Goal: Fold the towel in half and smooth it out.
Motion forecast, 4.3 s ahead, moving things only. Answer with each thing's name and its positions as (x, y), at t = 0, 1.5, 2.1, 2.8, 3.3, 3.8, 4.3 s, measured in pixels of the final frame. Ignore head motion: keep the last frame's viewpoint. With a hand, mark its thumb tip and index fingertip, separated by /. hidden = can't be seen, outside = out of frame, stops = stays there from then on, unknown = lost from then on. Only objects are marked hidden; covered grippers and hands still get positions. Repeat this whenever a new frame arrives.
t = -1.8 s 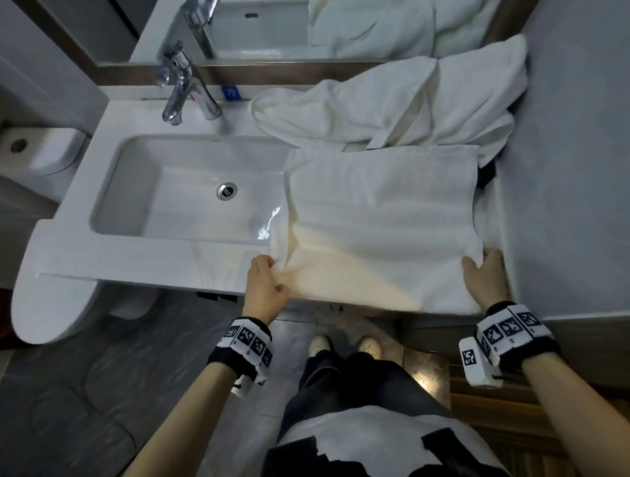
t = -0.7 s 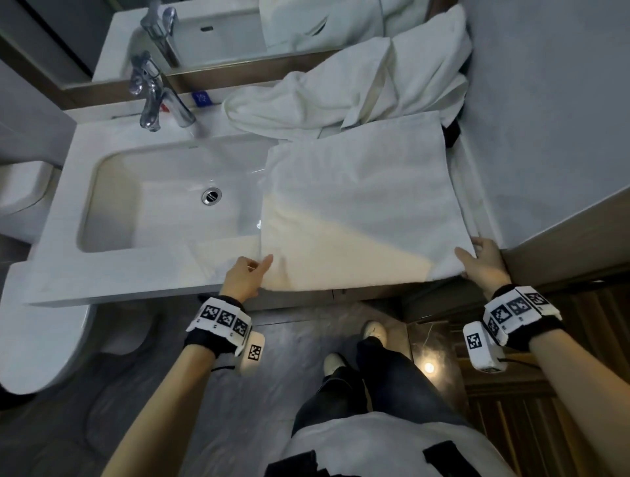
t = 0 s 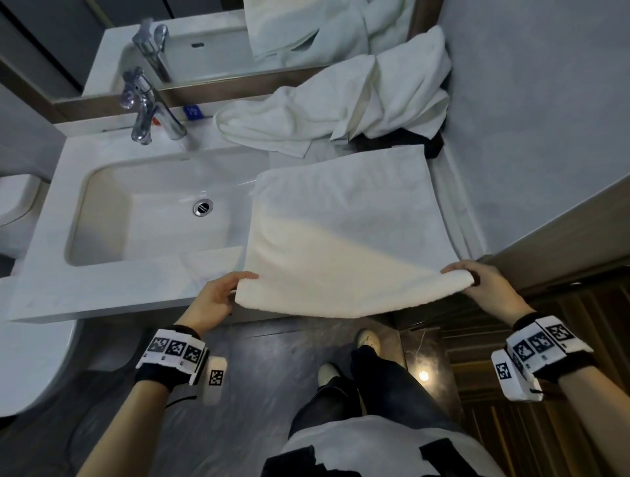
white hand towel with red logo: (346, 234) (352, 234) (346, 158) (349, 210) stops
left hand: (235, 314)/(257, 281) (276, 200)/(267, 194) (252, 163)/(247, 150) (261, 230)/(281, 218) (337, 210)/(332, 187) (329, 223)/(318, 187) (350, 238)/(346, 187)
right hand: (452, 286)/(444, 272) (411, 209)/(416, 194) (439, 147)/(444, 133) (439, 223)/(424, 216) (355, 212)/(354, 190) (419, 213)/(442, 190) (419, 205)/(425, 199)

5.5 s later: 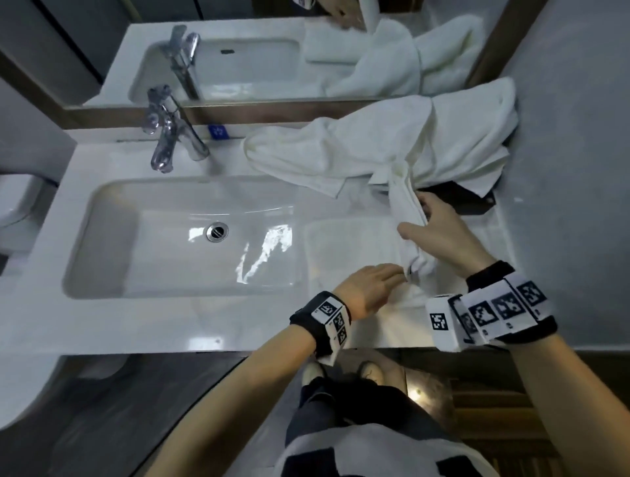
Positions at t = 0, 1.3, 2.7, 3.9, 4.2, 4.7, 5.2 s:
white hand towel with red logo: (386, 248) (353, 261) (470, 255) (467, 265) stops
white hand towel with red logo: (345, 146) (345, 146) (345, 146) (366, 158) (346, 143) (385, 142) (378, 212)
left hand: (384, 294)/(404, 275) (298, 269)/(298, 262) (440, 256)/(420, 223) (374, 140)/(381, 154) (345, 106)/(357, 120) (337, 49)/(350, 50) (340, 172)/(324, 185)
right hand: (398, 227)/(403, 194) (299, 276)/(312, 237) (487, 266)/(475, 223) (415, 188)/(440, 124) (370, 149)/(384, 139) (474, 81)/(470, 91) (498, 143)/(501, 137)

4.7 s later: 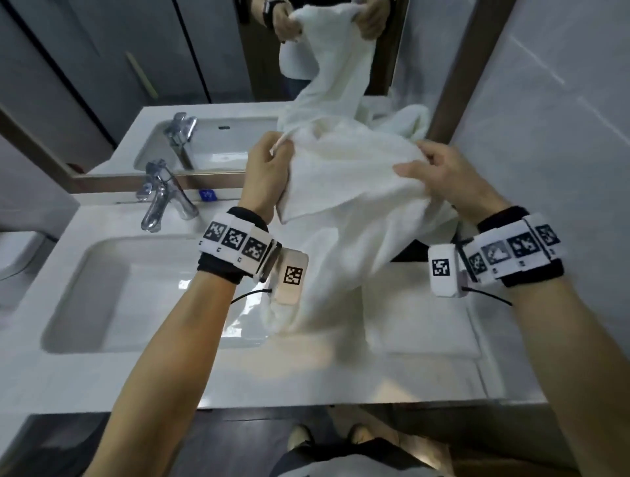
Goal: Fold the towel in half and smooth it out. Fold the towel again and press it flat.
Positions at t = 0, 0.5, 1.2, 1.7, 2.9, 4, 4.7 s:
white hand towel with red logo: (345, 207) (346, 267) (343, 280) (347, 273) (355, 297) (326, 281) (322, 285)
left hand: (289, 142)/(298, 143) (303, 233)/(289, 244) (322, 293)/(312, 253) (298, 225)/(303, 223) (271, 285)/(273, 279) (274, 240)/(273, 231) (306, 224)/(298, 216)
right hand: (395, 166)/(399, 171) (436, 209)/(439, 204) (393, 270)/(389, 263) (438, 259)/(423, 236) (322, 240)/(321, 223) (333, 206)/(315, 200) (336, 238)/(344, 225)

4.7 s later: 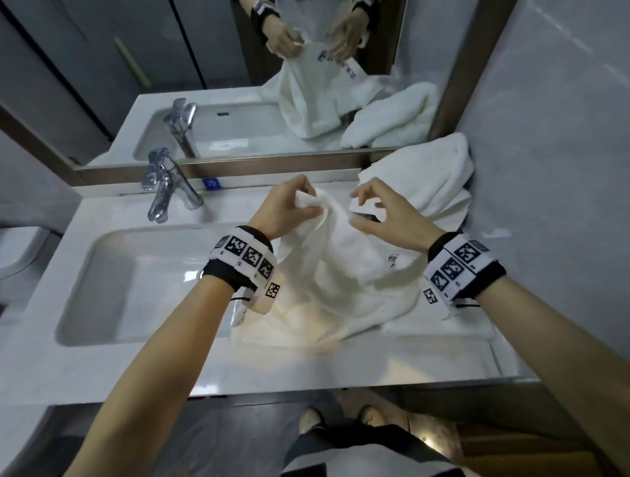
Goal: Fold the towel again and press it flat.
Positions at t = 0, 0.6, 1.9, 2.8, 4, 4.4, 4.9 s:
white hand towel with red logo: (335, 270) (325, 274) (356, 268) (351, 246) (367, 230) (376, 241) (379, 242)
left hand: (319, 209)/(310, 201) (331, 212)/(311, 200) (254, 210)/(252, 224) (248, 213)/(250, 217) (262, 181)/(256, 204) (292, 235)/(293, 249) (307, 236)/(306, 240)
right hand: (350, 222)/(359, 208) (332, 234)/(339, 236) (415, 219)/(447, 226) (449, 196)/(445, 192) (452, 150)/(448, 160) (435, 209)/(439, 211) (445, 221)/(442, 222)

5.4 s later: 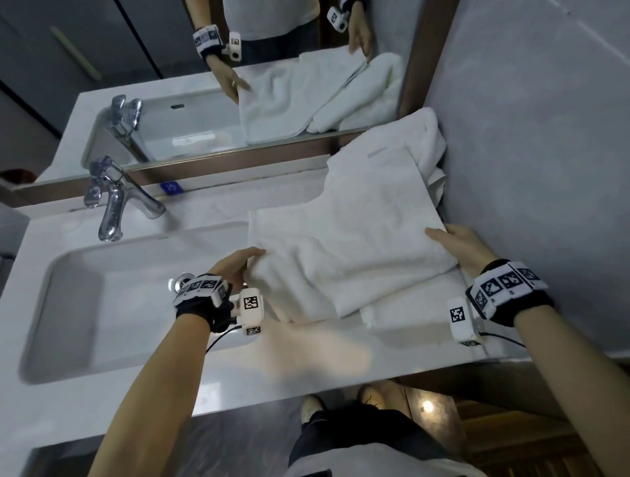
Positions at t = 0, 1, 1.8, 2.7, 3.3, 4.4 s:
white hand towel with red logo: (352, 238) (351, 250) (354, 254) (356, 280) (356, 277) (338, 249)
left hand: (267, 251)/(269, 260) (252, 280)/(237, 280) (294, 323)/(288, 331) (261, 329)/(244, 355) (260, 340)/(248, 337) (226, 279)/(225, 273)
right hand: (424, 229)/(423, 234) (439, 243)/(438, 252) (437, 281)/(463, 293) (452, 287)/(464, 295) (455, 299)/(464, 288) (444, 238)/(442, 230)

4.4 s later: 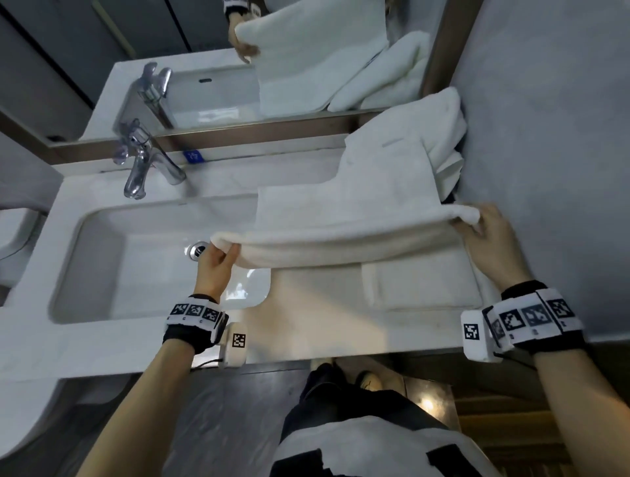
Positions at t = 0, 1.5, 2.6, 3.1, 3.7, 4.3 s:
white hand towel with red logo: (346, 221) (336, 169) (350, 188) (357, 262) (352, 243) (355, 247)
left hand: (237, 243)/(236, 237) (236, 166)/(243, 169) (226, 215)/(213, 203) (236, 280)/(242, 273) (260, 236)/(256, 236) (270, 232)/(266, 247)
right hand: (452, 217)/(452, 210) (429, 124)/(434, 122) (471, 169)/(475, 151) (469, 275)/(459, 262) (439, 215)/(448, 214) (424, 208)/(429, 209)

